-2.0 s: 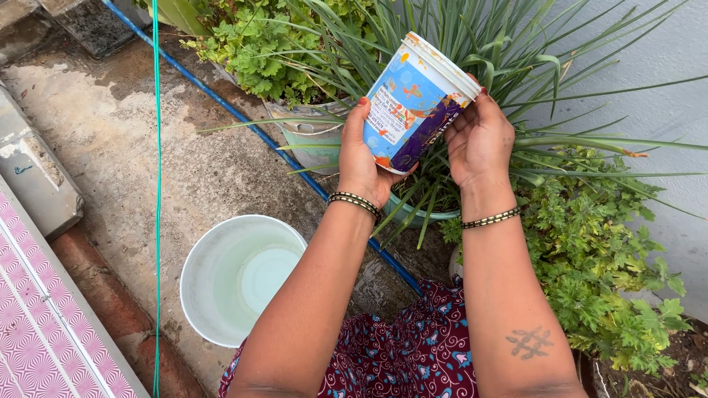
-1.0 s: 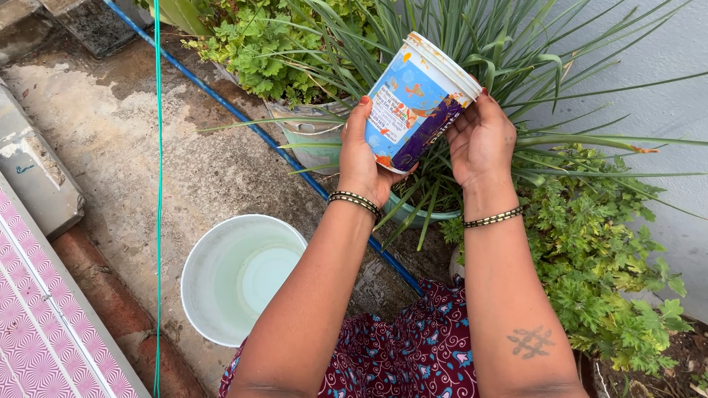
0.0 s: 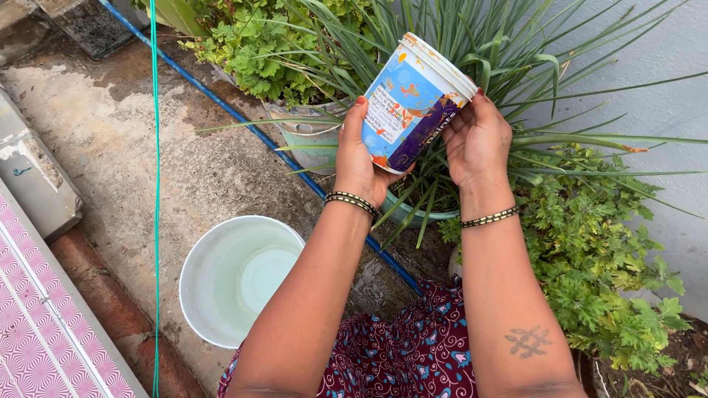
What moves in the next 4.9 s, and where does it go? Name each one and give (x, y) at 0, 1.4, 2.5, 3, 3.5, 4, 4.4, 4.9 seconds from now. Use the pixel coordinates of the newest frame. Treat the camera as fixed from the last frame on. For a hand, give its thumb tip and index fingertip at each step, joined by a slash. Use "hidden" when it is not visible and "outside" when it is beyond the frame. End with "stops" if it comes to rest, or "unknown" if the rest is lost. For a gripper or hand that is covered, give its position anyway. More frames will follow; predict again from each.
small blue and purple plastic paint tub: (414, 105) (406, 108) (399, 116) (397, 116) (398, 116) (399, 115) stops
left hand: (360, 98)/(382, 104) (354, 101)/(382, 103) (350, 106)/(380, 111) (351, 105)/(371, 111) (351, 106)/(371, 112) (352, 105)/(369, 112) (355, 104)/(367, 109) (356, 100)/(368, 105)
right hand: (480, 93)/(464, 82) (471, 93)/(454, 78) (462, 100)/(444, 85) (460, 98)/(442, 85) (460, 99)/(442, 85) (463, 99)/(445, 86) stops

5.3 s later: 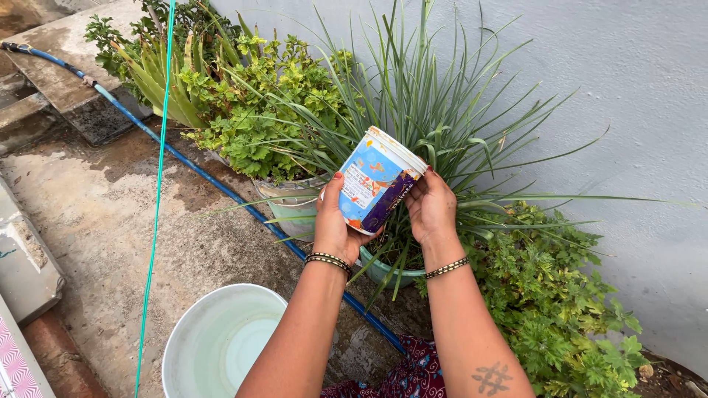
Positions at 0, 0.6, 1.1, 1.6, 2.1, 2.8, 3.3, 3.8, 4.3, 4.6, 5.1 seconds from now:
small blue and purple plastic paint tub: (377, 181) (381, 179) (381, 177) (379, 176) (377, 175) (375, 175) (377, 175) (377, 174) (375, 174) (367, 170) (347, 164)
left hand: (337, 174)/(346, 178) (340, 174)/(346, 176) (340, 171)/(346, 175) (336, 169)/(334, 177) (334, 169)/(332, 176) (333, 170)/(332, 175) (334, 168)/(334, 173) (335, 168)/(333, 175) (332, 168)/(331, 175) (325, 166)/(322, 172) (306, 162)/(306, 168)
right hand: (429, 169)/(416, 162) (434, 168)/(421, 162) (435, 166)/(420, 163) (449, 159)/(417, 155) (437, 157)/(417, 154) stops

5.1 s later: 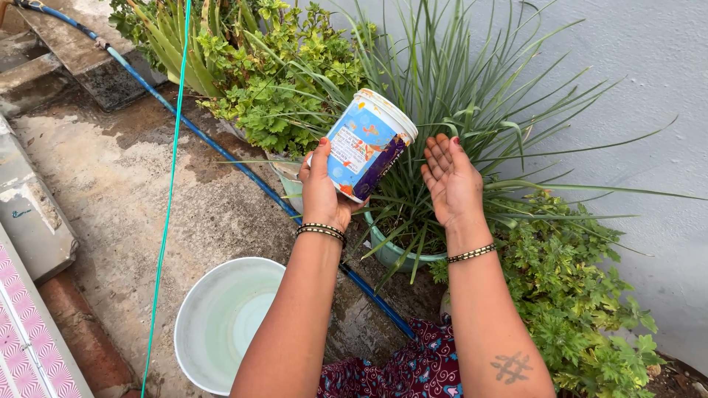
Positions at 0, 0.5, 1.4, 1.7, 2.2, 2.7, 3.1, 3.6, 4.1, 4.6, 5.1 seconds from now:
small blue and purple plastic paint tub: (366, 146) (357, 146) (359, 151) (351, 153) (398, 169) (449, 161) (466, 155) (463, 144) (444, 132) (457, 135) (464, 136)
left hand: (324, 141)/(322, 147) (316, 142)/(310, 151) (317, 146)/(310, 154) (309, 146)/(308, 152) (351, 159)/(345, 162) (399, 155)/(386, 157) (419, 148)/(397, 147) (424, 175)/(394, 134) (415, 153)/(386, 131) (427, 158)/(384, 134) (426, 158)/(392, 135)
right hand: (456, 141)/(437, 137) (465, 141)/(446, 137) (451, 139)/(439, 133) (433, 145)/(419, 146) (448, 149)/(428, 140) (501, 148)/(480, 126) (510, 138)/(486, 121) (520, 132)/(496, 106) (508, 139)/(491, 119) (503, 132)/(486, 108) (512, 131)/(491, 108)

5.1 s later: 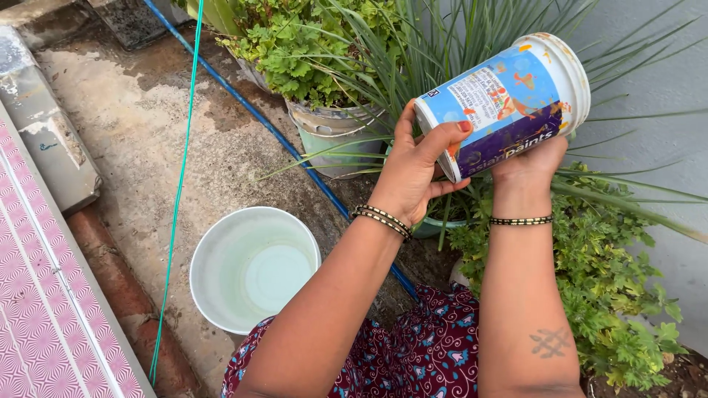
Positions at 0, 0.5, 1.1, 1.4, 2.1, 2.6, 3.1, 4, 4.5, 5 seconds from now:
small blue and purple plastic paint tub: (503, 108) (487, 77) (497, 73) (541, 98) (632, 208) (680, 206) (635, 218) (624, 226) (628, 186) (621, 172)
left hand: (463, 130)/(420, 101) (455, 104)/(412, 78) (468, 100)/(422, 71) (500, 130)/(469, 103) (608, 259)/(523, 187) (618, 254)/(575, 200) (585, 258)/(558, 214) (612, 264)/(532, 209) (603, 237)/(557, 196) (620, 239)/(537, 180)
right hand: (556, 105)/(536, 77) (525, 98)/(513, 70) (563, 91)/(547, 65) (589, 111)/(573, 83) outside/(685, 158) outside outside (691, 223)/(663, 188) outside/(678, 156) outside/(703, 134)

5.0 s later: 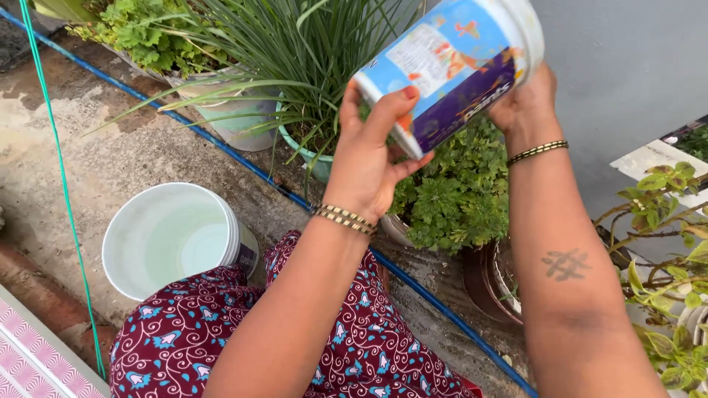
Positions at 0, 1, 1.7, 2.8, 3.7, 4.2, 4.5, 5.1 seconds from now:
small blue and purple plastic paint tub: (449, 66) (530, 62) (569, 72) (530, 50) (552, 84) (432, 85) (418, 74) (410, 67)
left hand: (407, 98)/(368, 78) (485, 81)/(438, 68) (548, 90)/(470, 67) (494, 72)/(430, 51) (509, 104)/(453, 78) (399, 107)/(347, 77) (391, 103)/(330, 66) (382, 88)/(325, 56)
right hand: (542, 28)/(523, 31) (641, 5)/outside (604, 53)/(571, 44) (543, 16)/(512, 21) (540, 67)/(502, 64) (458, 77)/(444, 88) (447, 63)/(429, 72) (440, 51)/(415, 52)

